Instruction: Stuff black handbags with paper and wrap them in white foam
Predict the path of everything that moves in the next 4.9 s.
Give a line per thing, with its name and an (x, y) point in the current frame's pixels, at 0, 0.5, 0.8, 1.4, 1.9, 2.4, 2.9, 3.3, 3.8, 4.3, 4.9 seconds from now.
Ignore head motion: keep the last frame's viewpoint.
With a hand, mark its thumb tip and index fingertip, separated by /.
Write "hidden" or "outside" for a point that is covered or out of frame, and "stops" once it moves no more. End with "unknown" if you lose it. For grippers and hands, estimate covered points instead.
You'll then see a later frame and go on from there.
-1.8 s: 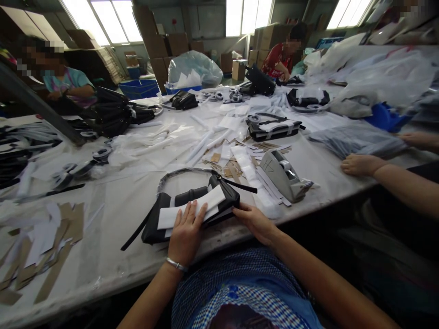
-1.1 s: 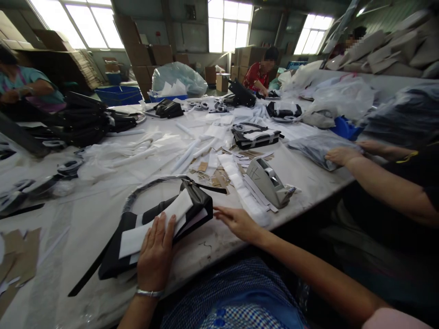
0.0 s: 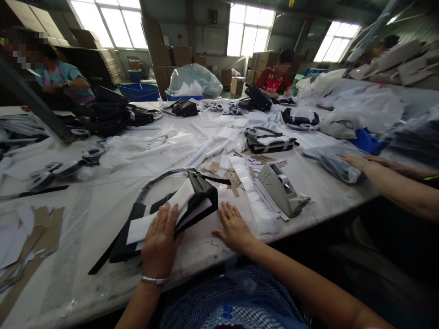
black handbag with white foam pad: (165, 219) (170, 216) (184, 216) (184, 225) (179, 223) (183, 221) stops
thin white foam strip: (225, 228) (215, 237) (221, 257) (199, 182) (201, 198) (202, 201) (202, 202) (201, 202) (205, 204) (208, 203) (210, 212)
left hand: (180, 225)/(176, 205) (180, 226)/(183, 208) (193, 227)/(202, 210) (194, 238)/(204, 221) (190, 232)/(201, 214) (193, 232)/(205, 212) (198, 235)/(206, 213) (213, 227)/(210, 211) (207, 227)/(212, 214) stops
right hand: (212, 230)/(216, 207) (213, 207)/(208, 200) (228, 182)/(223, 175) (196, 189)/(198, 185) (209, 207)/(198, 206) (216, 230)/(204, 216) (216, 224)/(206, 218) (217, 225)/(207, 220) (193, 201)/(189, 194) (203, 202)/(201, 203) (224, 237)/(212, 238)

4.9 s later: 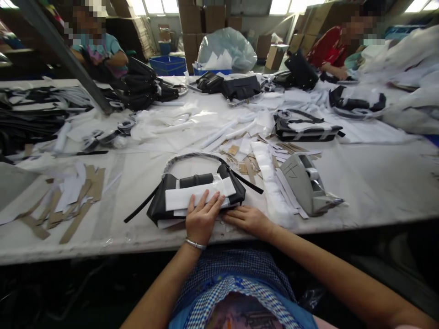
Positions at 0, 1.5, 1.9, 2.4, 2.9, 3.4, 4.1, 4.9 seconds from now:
piece of clear tape: hidden hidden hidden hidden hidden (312, 176) (338, 211) (302, 211)

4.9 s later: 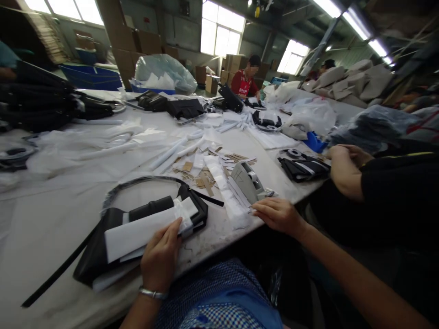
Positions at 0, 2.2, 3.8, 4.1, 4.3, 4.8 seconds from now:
black handbag with white foam pad: (143, 235) hidden hidden (160, 213) (157, 217) (138, 214)
thin white foam strip: (183, 217) hidden hidden (156, 182) stops

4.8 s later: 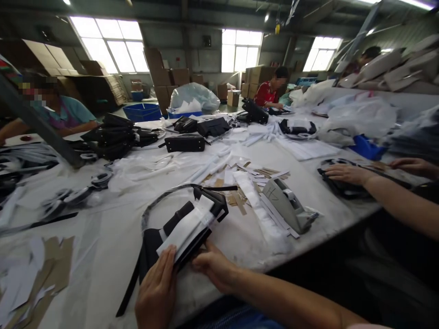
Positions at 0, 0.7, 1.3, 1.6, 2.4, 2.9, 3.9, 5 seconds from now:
black handbag with white foam pad: (184, 233) (183, 229) (183, 225) (201, 232) (183, 222) (183, 220) (211, 249) (211, 241)
thin white foam strip: (251, 196) (254, 203) (239, 211) (235, 217) (220, 241) (214, 258) (174, 219) (184, 264)
left hand: (173, 267)/(174, 250) (179, 263)/(172, 246) (176, 262)/(170, 245) (184, 265)/(183, 249) (175, 257)/(169, 240) (174, 256)/(168, 240) (196, 290)/(204, 269) (199, 289)/(202, 269)
right hand: (198, 264)/(192, 238) (264, 219)/(256, 209) (245, 236)/(239, 238) unknown

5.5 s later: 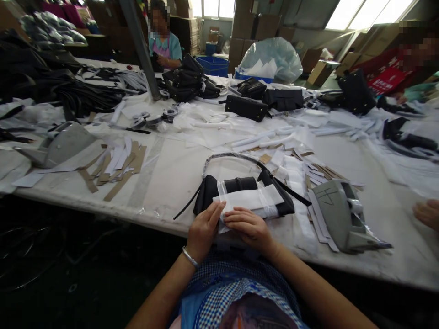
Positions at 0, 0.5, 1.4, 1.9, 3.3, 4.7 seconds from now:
left hand: (216, 217)/(224, 205) (219, 221)/(227, 209) (220, 221)/(227, 208) (228, 231)/(230, 209) (219, 219)/(231, 211) (221, 221)/(229, 212)
right hand: (235, 226)/(224, 227) (234, 211)/(226, 205) (224, 222)/(222, 197) (235, 215)/(222, 200) (233, 253)/(224, 253) (223, 200)/(225, 199)

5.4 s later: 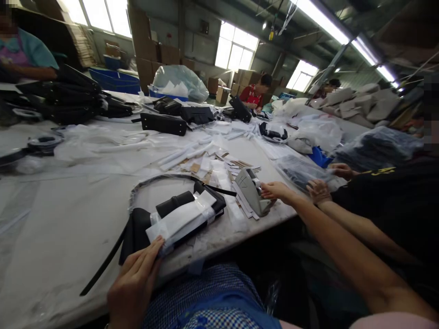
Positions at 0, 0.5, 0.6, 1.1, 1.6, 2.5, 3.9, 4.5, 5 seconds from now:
thin white foam strip: (159, 230) (161, 230) (161, 231) (162, 230) (162, 231) (159, 232) (156, 245) (160, 244) (159, 241)
piece of clear tape: (259, 188) (266, 187) (273, 191) (280, 207) (278, 214) (260, 212) (157, 241) (158, 238) (159, 234)
left hand: (159, 256)/(162, 237) (161, 256)/(163, 237) (161, 256)/(162, 237) (156, 255)/(161, 237) (157, 256)/(162, 237) (157, 255)/(162, 238) (152, 258)/(153, 239) (154, 257)/(161, 246) (156, 257)/(160, 245)
right hand: (259, 183)/(261, 189) (273, 183)/(272, 190) (282, 190)/(279, 197) (288, 208)/(286, 212) (282, 216)/(280, 219) (263, 216)/(259, 213) (163, 245)/(162, 237) (162, 236)/(161, 237) (157, 234)/(158, 225)

